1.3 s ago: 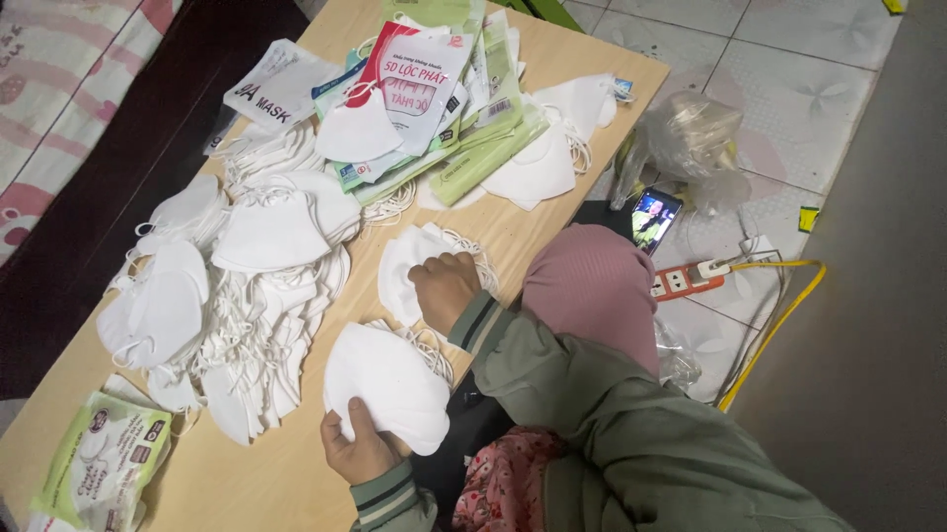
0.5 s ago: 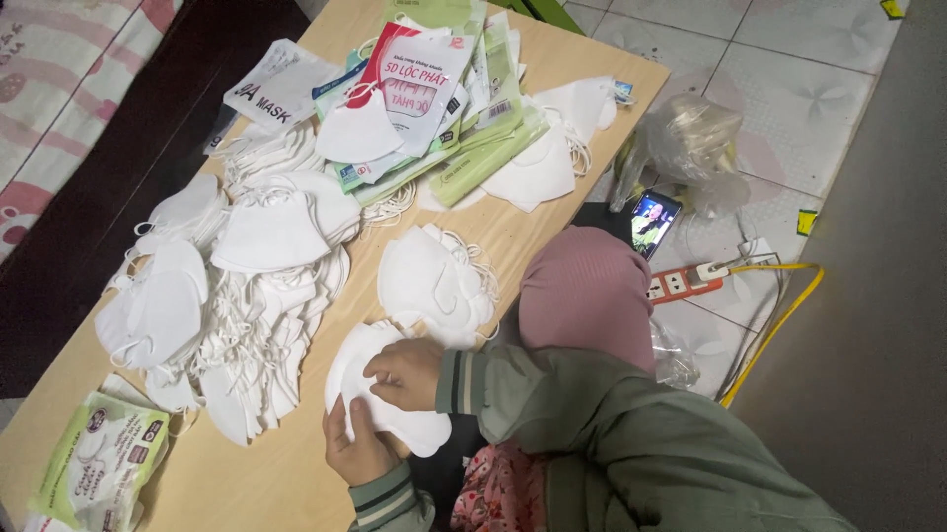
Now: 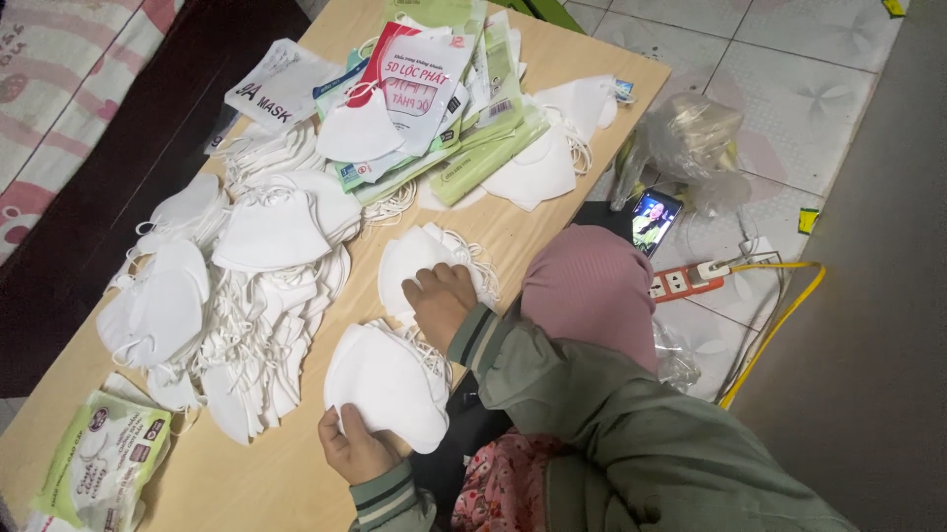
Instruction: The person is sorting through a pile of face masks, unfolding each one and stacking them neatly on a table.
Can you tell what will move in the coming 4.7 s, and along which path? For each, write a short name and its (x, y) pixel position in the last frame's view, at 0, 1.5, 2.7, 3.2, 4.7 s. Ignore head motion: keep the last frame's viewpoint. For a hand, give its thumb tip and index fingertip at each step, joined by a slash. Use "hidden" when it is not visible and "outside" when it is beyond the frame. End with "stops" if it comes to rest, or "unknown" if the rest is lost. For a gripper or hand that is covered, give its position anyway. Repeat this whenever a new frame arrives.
white face mask: hidden (413, 273) (385, 291) (359, 379) (378, 390)
white face mask: hidden hidden hidden (431, 282) (400, 297)
left hand: (346, 413)/(343, 408) (347, 412)/(340, 392) (355, 410)/(315, 398) (350, 412)/(347, 388) (361, 408)/(326, 398)
right hand: (426, 312)/(411, 288) (424, 300)/(421, 291) (403, 304)/(402, 298) (379, 388)/(377, 383) (395, 339)/(384, 331)

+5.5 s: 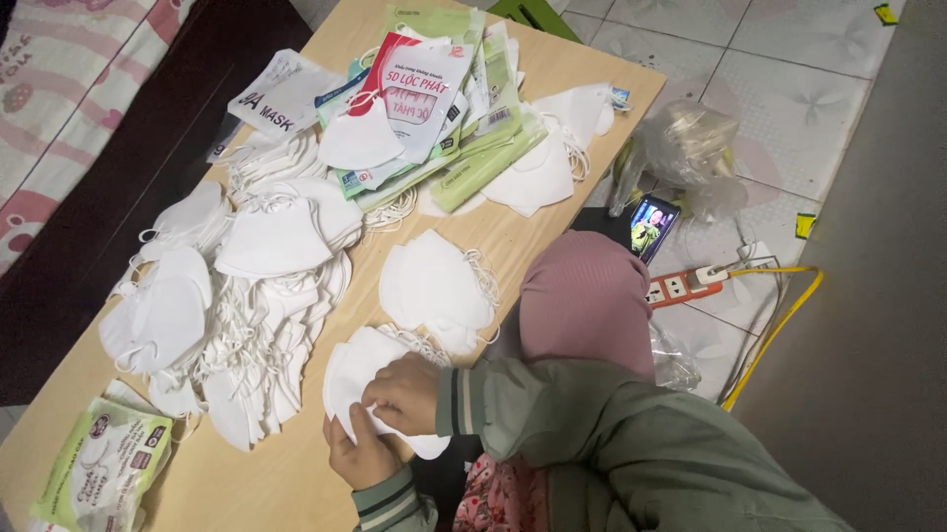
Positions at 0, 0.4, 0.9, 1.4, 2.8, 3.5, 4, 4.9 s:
white face mask: (431, 287) (431, 287) (418, 280) (372, 386) (387, 389) hidden hidden hidden
white face mask: hidden hidden hidden (431, 287) (412, 291) (389, 381) (390, 387) hidden
white face mask: hidden hidden hidden hidden hidden (435, 290) (425, 285) (378, 376)
left hand: (354, 413)/(354, 400) (354, 413)/(349, 400) (358, 413)/(341, 403) (335, 432)/(357, 402) (361, 413)/(336, 399) (361, 411)/(364, 407) (357, 413)/(361, 413) (350, 424)/(363, 401)
right hand: (381, 407)/(374, 405) (427, 303)/(422, 287) (429, 298)/(423, 294) (381, 391)/(372, 385) (413, 306)/(403, 295) (383, 378)/(379, 375) (426, 316)/(420, 311) (381, 380)/(371, 378)

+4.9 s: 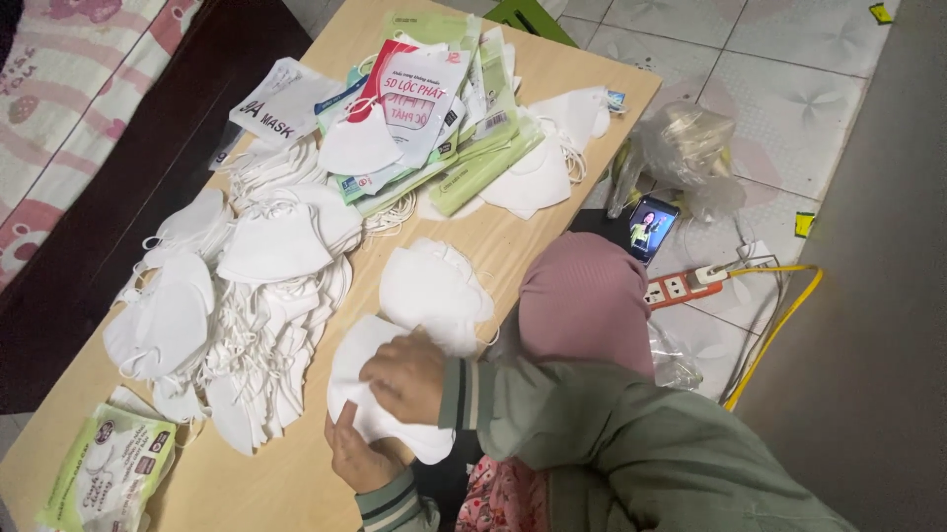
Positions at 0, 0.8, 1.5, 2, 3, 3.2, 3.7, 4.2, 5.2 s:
white face mask: (376, 378) (389, 392) hidden hidden hidden hidden hidden hidden hidden
white face mask: (432, 293) (421, 285) (360, 358) (355, 398) (371, 391) hidden hidden hidden hidden
white face mask: hidden hidden hidden (437, 287) (425, 279) (417, 278) (371, 383) (385, 389) hidden
left hand: (349, 426)/(362, 403) (352, 415)/(347, 397) (354, 414)/(345, 395) (313, 454)/(340, 407) (352, 413)/(348, 401) (362, 412)/(312, 407) (337, 424)/(351, 403) (346, 415)/(357, 403) (347, 417)/(352, 400)
right hand: (380, 382)/(370, 380) (420, 316)/(415, 311) (370, 371)/(360, 363) (369, 419)/(364, 411) (430, 307)/(423, 302) (414, 303)/(403, 290) (382, 412)/(363, 401) (421, 318)/(416, 300) (424, 296)/(425, 266)

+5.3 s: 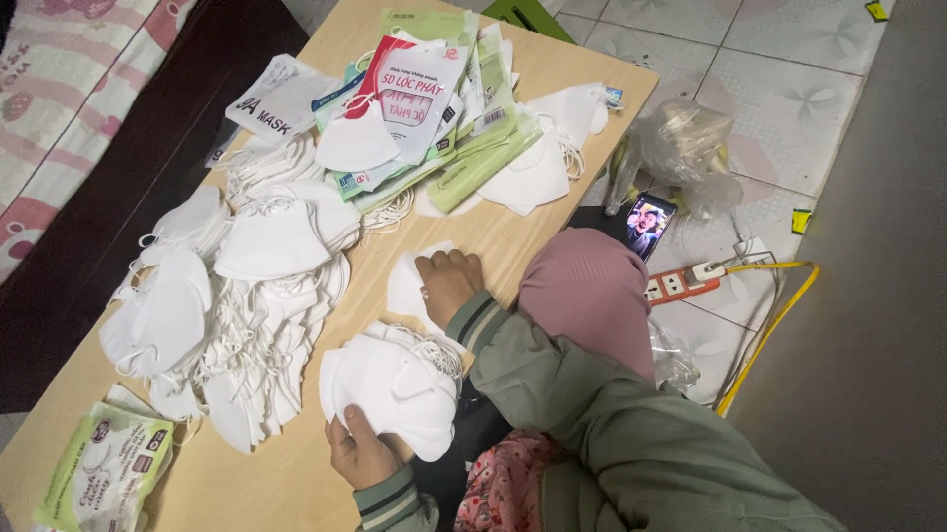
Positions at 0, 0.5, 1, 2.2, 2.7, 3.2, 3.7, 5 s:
stack of white face masks: (389, 389) (390, 397) (397, 408) (390, 387) (397, 386) (387, 392) (380, 380) (408, 270)
white face mask: (422, 284) (386, 302) (367, 332) (380, 387) hidden hidden hidden hidden
white face mask: hidden (444, 270) (444, 270) (426, 285) (407, 281) (357, 383) (352, 399) hidden
left hand: (349, 413)/(353, 399) (354, 414)/(324, 402) (347, 413)/(357, 392) (350, 416)/(346, 395) (356, 411)/(348, 393) (337, 425)/(342, 397) (334, 423)/(342, 397) (362, 415)/(319, 409)
right hand: (427, 287)/(423, 265) (407, 297)/(391, 272) (388, 307)/(381, 286) (422, 302)/(418, 255) (418, 279)/(414, 268) (368, 376)/(360, 362) (364, 434)/(354, 392) (388, 312)/(379, 293)

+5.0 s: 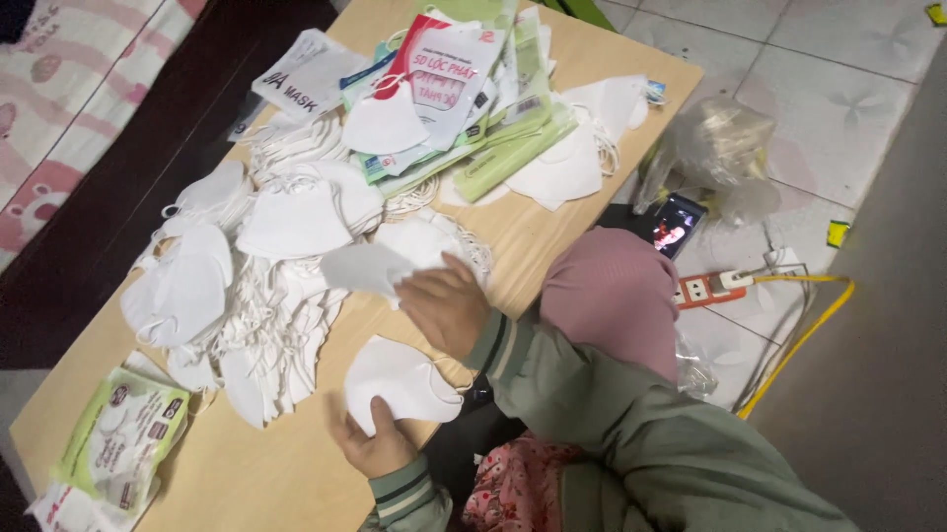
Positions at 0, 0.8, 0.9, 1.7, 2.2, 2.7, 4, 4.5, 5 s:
stack of white face masks: (400, 381) (392, 379) (395, 376) (378, 378) (394, 381) (400, 383) (407, 389) (394, 387) (396, 384)
white face mask: hidden hidden hidden hidden (417, 264) (412, 269) (393, 380) (386, 383) (386, 387)
left hand: (377, 406)/(334, 398) (369, 412)/(358, 398) (376, 410)/(336, 400) (360, 409)/(367, 402) (374, 409)/(349, 392) (378, 405)/(370, 390) (371, 409)/(377, 399) (351, 416)/(334, 391) (368, 413)/(362, 397)
right hand: (408, 307)/(399, 287) (449, 314)/(433, 278) (451, 298)/(439, 277) (398, 441)/(401, 415) (437, 304)/(428, 283) (437, 284)/(433, 277) (406, 348)/(393, 324) (408, 335)/(394, 300) (434, 311)/(422, 279)

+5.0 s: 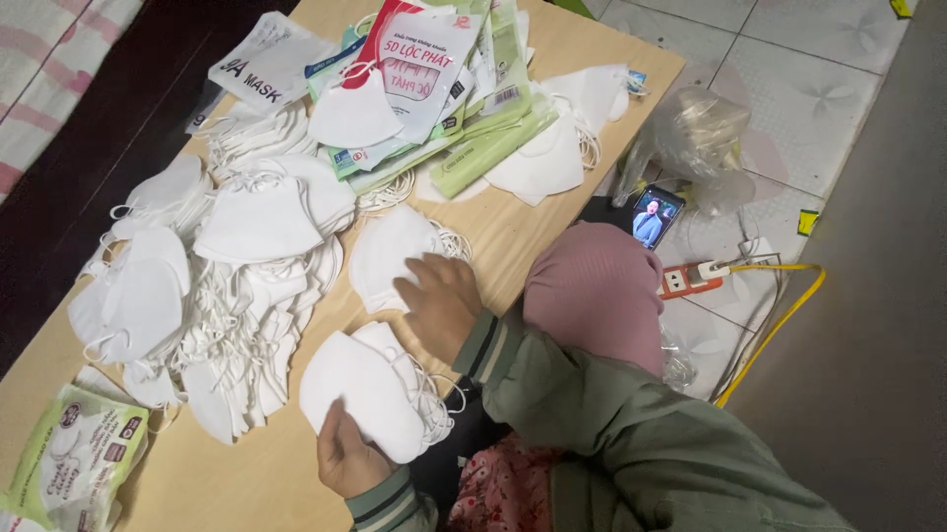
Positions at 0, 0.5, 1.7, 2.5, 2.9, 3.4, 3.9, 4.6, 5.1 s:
white face mask: (397, 260) (399, 264) (384, 280) (377, 391) (376, 395) (376, 397) (378, 392) hidden hidden
left hand: (345, 422)/(337, 405) (350, 418)/(345, 399) (350, 415)/(351, 397) (347, 418)/(354, 411) (342, 417)/(354, 408) (337, 413)/(350, 404) (357, 413)/(312, 406) (349, 413)/(345, 396) (349, 415)/(346, 400)
right hand: (411, 314)/(398, 281) (419, 301)/(414, 291) (405, 321)/(395, 314) (383, 359)/(374, 309) (392, 342)/(383, 292) (393, 349)/(389, 336) (416, 313)/(401, 281) (411, 271)/(406, 262) (407, 279)/(409, 280)

